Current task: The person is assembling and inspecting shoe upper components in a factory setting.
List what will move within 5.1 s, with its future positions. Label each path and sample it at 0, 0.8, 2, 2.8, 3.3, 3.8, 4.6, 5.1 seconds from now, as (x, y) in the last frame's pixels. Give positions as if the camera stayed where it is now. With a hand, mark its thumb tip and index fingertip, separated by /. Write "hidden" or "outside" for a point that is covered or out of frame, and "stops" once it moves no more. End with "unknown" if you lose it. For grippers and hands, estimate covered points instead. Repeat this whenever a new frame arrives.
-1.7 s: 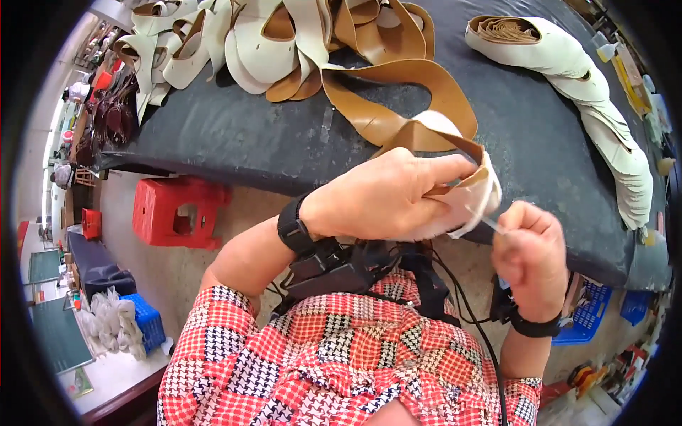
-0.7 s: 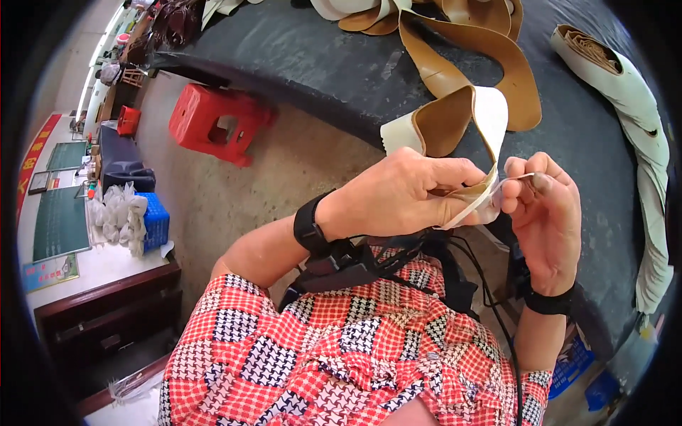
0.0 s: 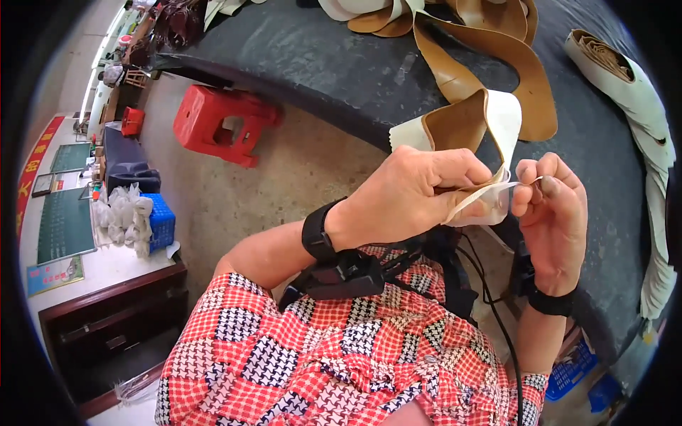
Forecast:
white shoe upper with tan lining: (469, 141) (475, 140) (457, 136) (427, 110) (419, 112) (426, 110) (429, 103) (451, 88)
left hand: (480, 206)/(485, 183) (480, 205)/(496, 165) (445, 158)/(450, 148) (405, 159)/(408, 149) (397, 155)/(397, 139) (399, 150)/(397, 134) (407, 143)/(409, 131) (456, 132)/(462, 111)
right hand: (549, 175)/(545, 183) (533, 158)/(525, 164) (510, 174)/(522, 136) (457, 131)/(460, 133) (458, 142)/(461, 138) (447, 134)/(447, 134) (443, 124)/(442, 126) (448, 172)/(475, 129)

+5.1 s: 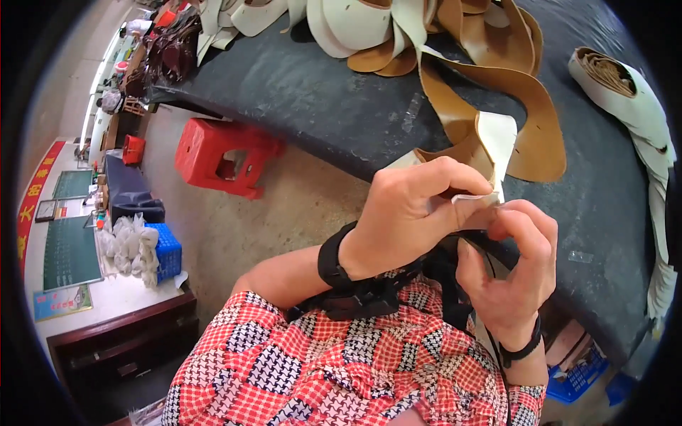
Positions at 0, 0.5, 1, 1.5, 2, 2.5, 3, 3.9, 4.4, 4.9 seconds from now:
white shoe upper with tan lining: (471, 158) (483, 181) (498, 184) (520, 192) (511, 186) (507, 189) (498, 205) (485, 215) (485, 215) (476, 212)
left hand: (475, 204)/(483, 183) (496, 245)/(537, 204) (513, 236)/(543, 226) (541, 230)/(548, 213) (535, 209)/(538, 193) (495, 214)/(498, 145) (492, 264)/(483, 174) (495, 277)/(468, 212) (495, 276)/(478, 211) (488, 279)/(470, 217)
right hand: (466, 242)/(496, 210) (509, 242)/(542, 220) (515, 266)/(529, 262) (514, 265)/(528, 255) (504, 242)/(514, 235) (509, 259)/(500, 251) (535, 231)/(510, 205) (505, 256)/(510, 237) (515, 252)/(518, 247) (501, 259)/(509, 257)

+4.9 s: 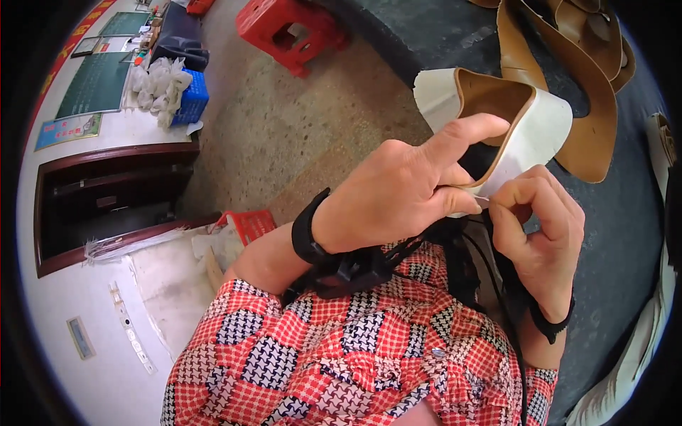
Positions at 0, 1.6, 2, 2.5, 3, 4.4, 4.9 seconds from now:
white shoe upper with tan lining: (496, 126) (524, 22) hidden hidden hidden hidden hidden
white shoe upper with tan lining: (559, 83) (559, 83) (559, 83) (559, 83) (568, 93) (596, 168) (602, 184)
left hand: (473, 210)/(487, 123) (384, 34)/outside unknown
right hand: (498, 202)/(508, 202) (579, 60)/(559, 45) unknown

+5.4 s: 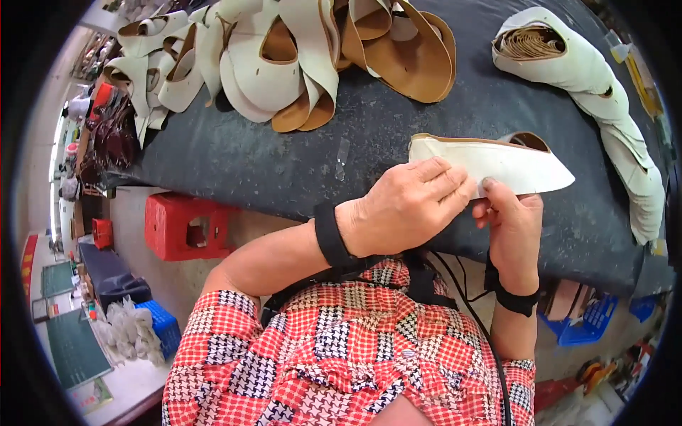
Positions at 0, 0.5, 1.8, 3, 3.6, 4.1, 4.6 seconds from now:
white shoe upper with tan lining: (492, 165) (500, 194) (529, 161) stops
nested stack of white shoe uppers: (599, 101) (599, 101) (587, 80) (588, 98) (591, 93) (601, 113) (615, 122)
left hand: (442, 206)/(468, 182) (413, 238)/(452, 201) (498, 32)/(493, 33) (503, 32)/(498, 30) (504, 31)/(498, 29) (533, 33)/(527, 27) (500, 16)/(487, 5)
right hand: (490, 181)/(483, 174) (494, 240)/(486, 251) (613, 61)/(614, 54) (614, 83)/(614, 93) (624, 77)/(621, 83) (635, 138)/(639, 145) (645, 172)/(645, 167)

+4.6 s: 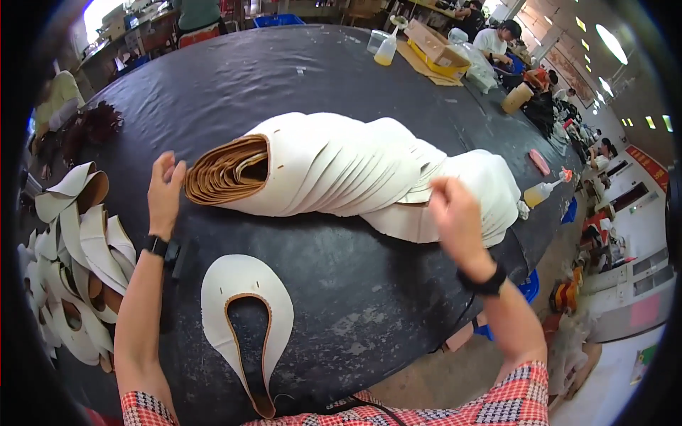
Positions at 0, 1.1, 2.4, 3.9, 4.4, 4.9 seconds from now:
nested stack of white shoe uppers: (357, 176) (363, 171) (388, 178) (357, 184) stops
left hand: (180, 165)/(172, 155) (351, 184)/(343, 145) (335, 214)/(340, 169) unknown
right hand: (440, 194)/(436, 186) (418, 140)/(416, 144) (458, 191)/(446, 194) unknown

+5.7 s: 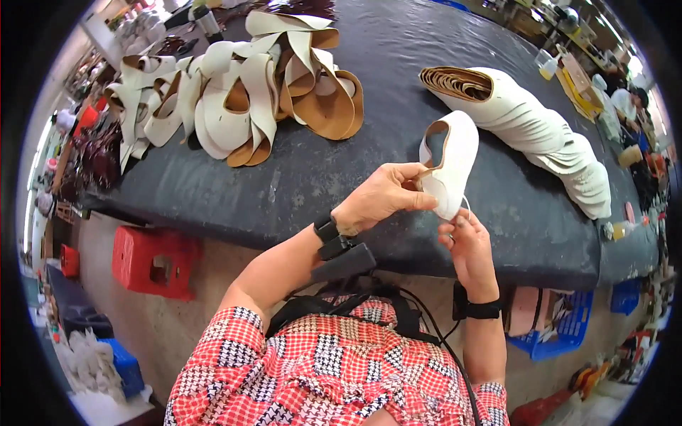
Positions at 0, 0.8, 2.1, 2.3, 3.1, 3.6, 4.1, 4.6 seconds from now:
white shoe upper with tan lining: (448, 165) (433, 178) (310, 198) (312, 190) (318, 192) (316, 192) (315, 191) (332, 196)
left hand: (433, 203)/(439, 187) (414, 223)/(412, 203) (361, 238)/(368, 198) (368, 224)/(381, 193) (360, 238)/(367, 200) (370, 230)/(379, 193) (361, 224)/(369, 208) (352, 217)/(377, 169)
right hand: (459, 217)/(448, 210) (448, 211)/(440, 199) (372, 243)/(367, 247) (377, 240)/(373, 240) (372, 241)/(379, 240) (374, 237)/(379, 239) (392, 257)/(394, 270) (389, 205)/(371, 200)

